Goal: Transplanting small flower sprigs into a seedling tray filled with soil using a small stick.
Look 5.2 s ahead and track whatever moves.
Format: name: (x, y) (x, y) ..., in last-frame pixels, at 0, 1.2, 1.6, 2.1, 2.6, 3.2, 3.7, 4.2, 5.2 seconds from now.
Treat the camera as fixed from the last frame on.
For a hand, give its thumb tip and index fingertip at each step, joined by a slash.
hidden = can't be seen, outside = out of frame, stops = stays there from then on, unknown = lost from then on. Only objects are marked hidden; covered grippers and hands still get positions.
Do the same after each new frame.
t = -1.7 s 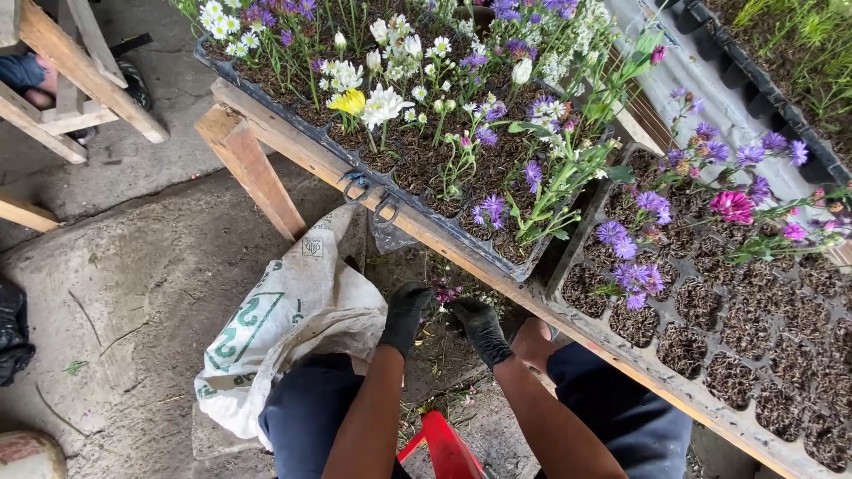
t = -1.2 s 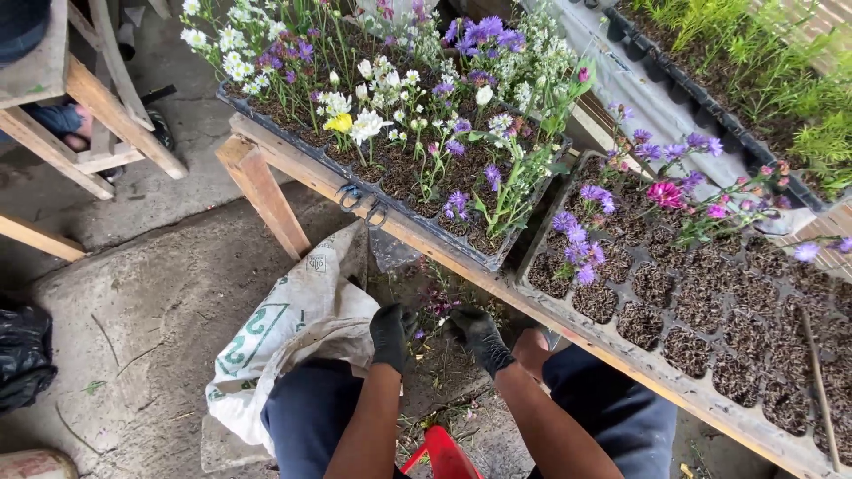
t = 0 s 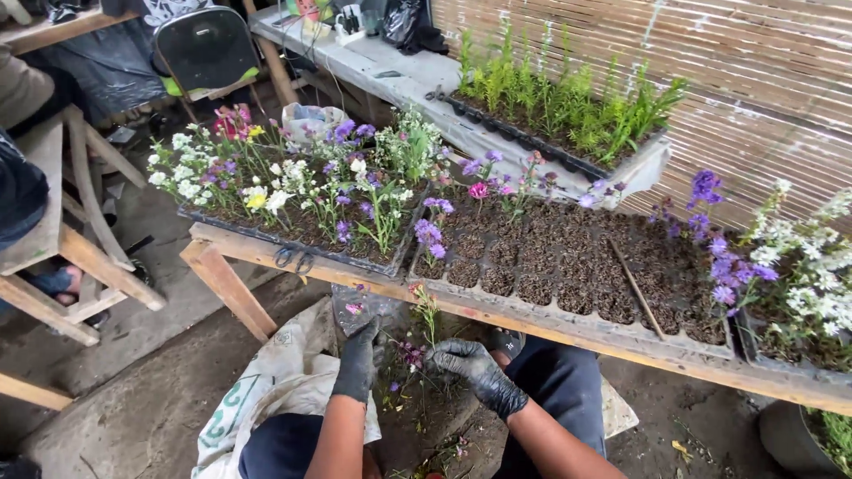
pink flower sprig: (355, 311) (448, 293) (475, 255) (488, 240) (483, 241) (485, 239) (486, 235) (470, 231) (506, 233)
leafy sprig with red flower: (426, 313) (564, 195) (563, 200) (550, 200) (556, 189) (547, 201) (553, 209) (541, 208) (541, 208)
thin stem with withered bud: hidden (480, 296) (508, 257) (517, 240) (511, 242) (513, 240) (513, 235) (496, 227) (523, 235)
left hand: (377, 318)/(381, 329) (471, 313)/(461, 309) (500, 272)/(493, 288) (511, 258)/(503, 276) (503, 260)/(496, 273) (508, 258)/(502, 278) (508, 253)/(503, 266) (492, 249)/(486, 261) (526, 246)/(532, 255)
right hand: (434, 360)/(426, 354) (550, 224)/(549, 221) (548, 229)/(547, 228) (543, 230)/(542, 228) (548, 222)/(550, 220) (539, 226)/(544, 224) (545, 231)/(550, 231) (529, 242)/(528, 233) (520, 280)/(520, 279)

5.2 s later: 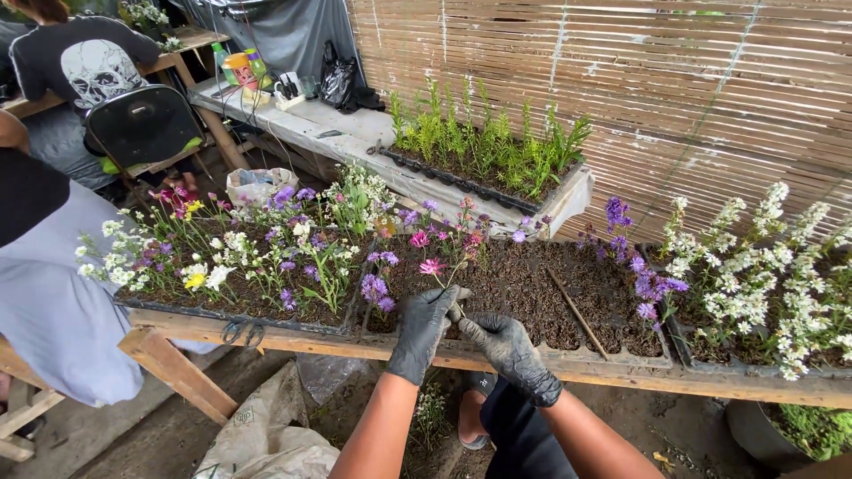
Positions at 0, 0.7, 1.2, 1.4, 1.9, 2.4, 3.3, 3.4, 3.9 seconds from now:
thin wooden stick: (576, 313) (576, 313) (576, 313) (566, 298) (558, 299) (495, 292) (490, 285) (487, 283) (477, 283)
pink flower sprig: (435, 274) (482, 286) (466, 319) (466, 319) (466, 319) (466, 319) (466, 319) (466, 319) hidden
thin stem with withered bud: (454, 273) (427, 288) hidden hidden hidden hidden hidden hidden hidden
left hand: (457, 283)/(465, 290) (413, 303)/(417, 316) (419, 305)/(411, 295) (446, 304)/(446, 285) (449, 304)/(452, 290) (442, 303)/(444, 292) (451, 282)/(446, 280) (454, 279)/(445, 279) (450, 286)/(448, 277)
right hand: (453, 317)/(456, 316) (498, 317)/(502, 323) (541, 312)/(556, 294) (572, 324)/(578, 311) (570, 328)/(568, 324) (506, 320)/(495, 306) (502, 316)/(493, 296) (500, 314)/(492, 292) (491, 313)/(481, 292)

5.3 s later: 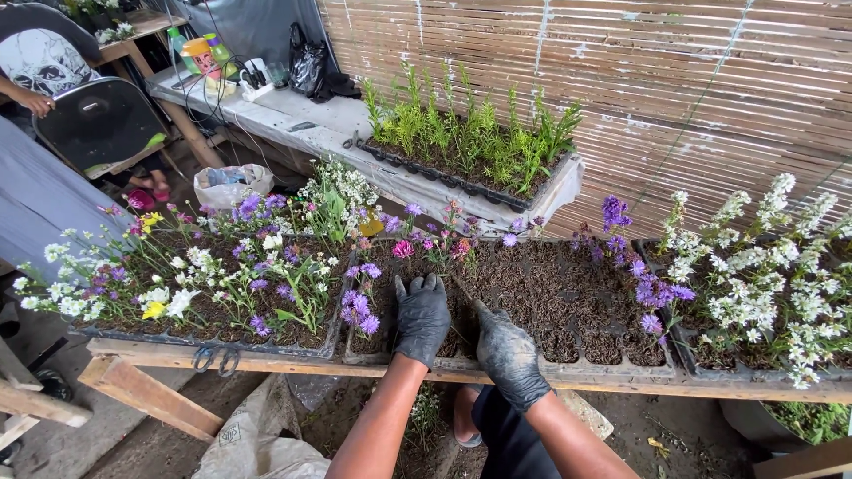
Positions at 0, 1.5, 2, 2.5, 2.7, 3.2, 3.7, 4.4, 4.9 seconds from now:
thin wooden stick: (470, 298) (456, 322) (473, 316) (532, 286) (525, 274) hidden hidden (569, 309) (551, 291)
pink flower sprig: hidden (412, 341) (450, 320) (469, 291) (469, 283) (444, 266) (455, 285) (552, 240) (541, 245)
left hand: (439, 302)/(440, 283) (429, 333)/(427, 322) (473, 318)/(467, 314) (481, 293)/(471, 283) (480, 294)/(469, 285) (476, 289)/(467, 280) (482, 277)/(472, 270) (516, 262)/(509, 252) (509, 269)/(507, 265)
right hand: (486, 329)/(472, 301) (461, 331)/(469, 338) (476, 339)/(480, 334) (546, 295)/(546, 298) (532, 271)/(538, 263) (516, 269)/(525, 259) (527, 268)/(536, 261) (583, 325)/(576, 314) (562, 310)/(553, 296)

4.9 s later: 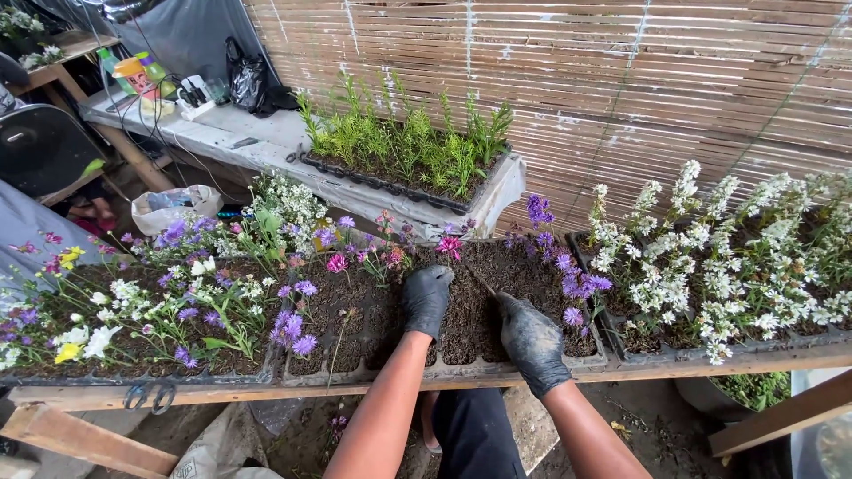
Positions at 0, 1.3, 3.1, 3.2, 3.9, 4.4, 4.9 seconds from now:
thin wooden stick: (491, 291) (489, 333) stops
blue-handled scissors: (150, 395) (150, 395) outside outside outside outside outside
pink flower sprig: (449, 253) outside outside outside outside outside outside
left hand: (454, 272)/(452, 269) outside/(388, 470) outside outside outside outside outside
right hand: (502, 310)/(494, 296) (387, 461)/outside outside outside outside/(339, 476) outside outside/(291, 478)

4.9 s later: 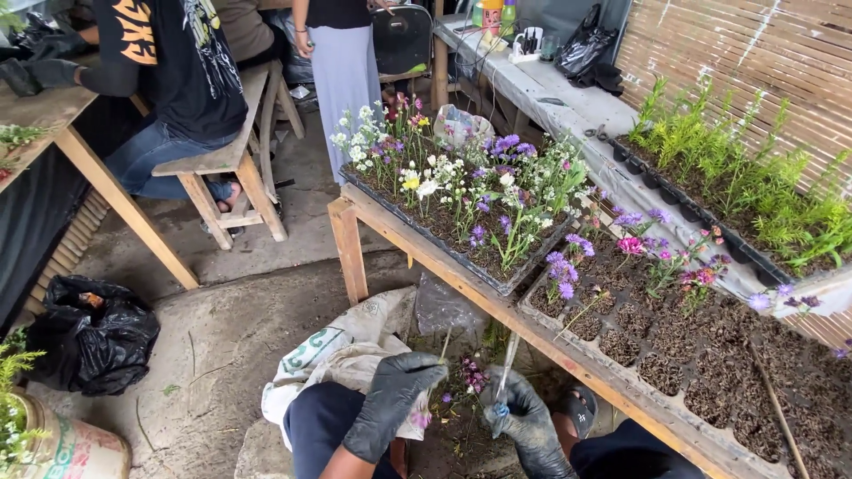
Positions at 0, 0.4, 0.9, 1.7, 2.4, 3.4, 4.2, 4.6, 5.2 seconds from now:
blue-handled scissors: (503, 386) (479, 355) (483, 353) (464, 374) (454, 378) (456, 364) (458, 361) (459, 367) (461, 371)
pink flower sprig: (425, 404) (435, 438) (453, 433) (418, 394) (426, 398) (429, 398) (433, 399) (436, 406) (434, 407)
left hand: (447, 374)/(444, 361) (464, 396)/(463, 387) (466, 373)/(467, 365) (421, 333)/(420, 321) (426, 332)/(425, 324) (439, 343)/(436, 326) (441, 346)/(439, 330) stops
right hand: (491, 412)/(491, 369) (476, 363)/(487, 335) (473, 357)/(484, 326) (456, 394)/(451, 370) (449, 394)/(445, 368) (447, 377)/(444, 358) (450, 375)/(445, 361) (450, 379)/(445, 366) (453, 382)/(451, 364)

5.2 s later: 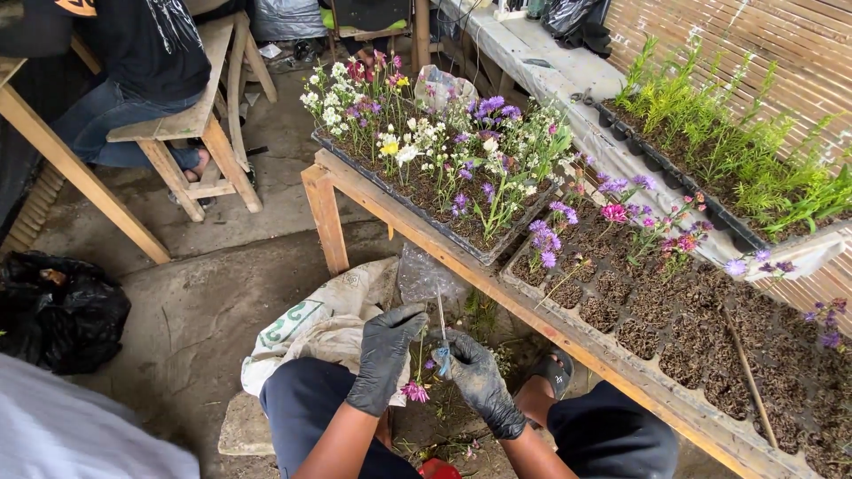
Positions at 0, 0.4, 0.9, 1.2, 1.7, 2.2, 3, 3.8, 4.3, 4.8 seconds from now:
blue-handled scissors: (443, 343) (476, 326) (482, 288) (486, 291) (488, 288) (484, 286) hidden hidden hidden hidden
pink flower sprig: (417, 379) (426, 382) (467, 372) (469, 361) (481, 350) (478, 337) hidden (845, 356) (744, 286) (728, 288)
left hand: (424, 319)/(421, 306) (435, 325)/(436, 317) (475, 317)/(471, 313) (473, 308)/(470, 304) (471, 294)/(468, 291) (483, 282)/(477, 280) (490, 330)/(495, 319) (633, 360)/(643, 350) (665, 311)/(667, 304) (677, 303)/(680, 292)
right hand: (435, 354)/(434, 336) (466, 337)/(463, 325) (478, 279)/(472, 291) (484, 279)/(476, 289) (483, 285)/(479, 289) (493, 288)/(486, 288) (507, 383)/(484, 391) (731, 332)/(732, 340) (705, 297)/(711, 297) (694, 297)/(695, 296)

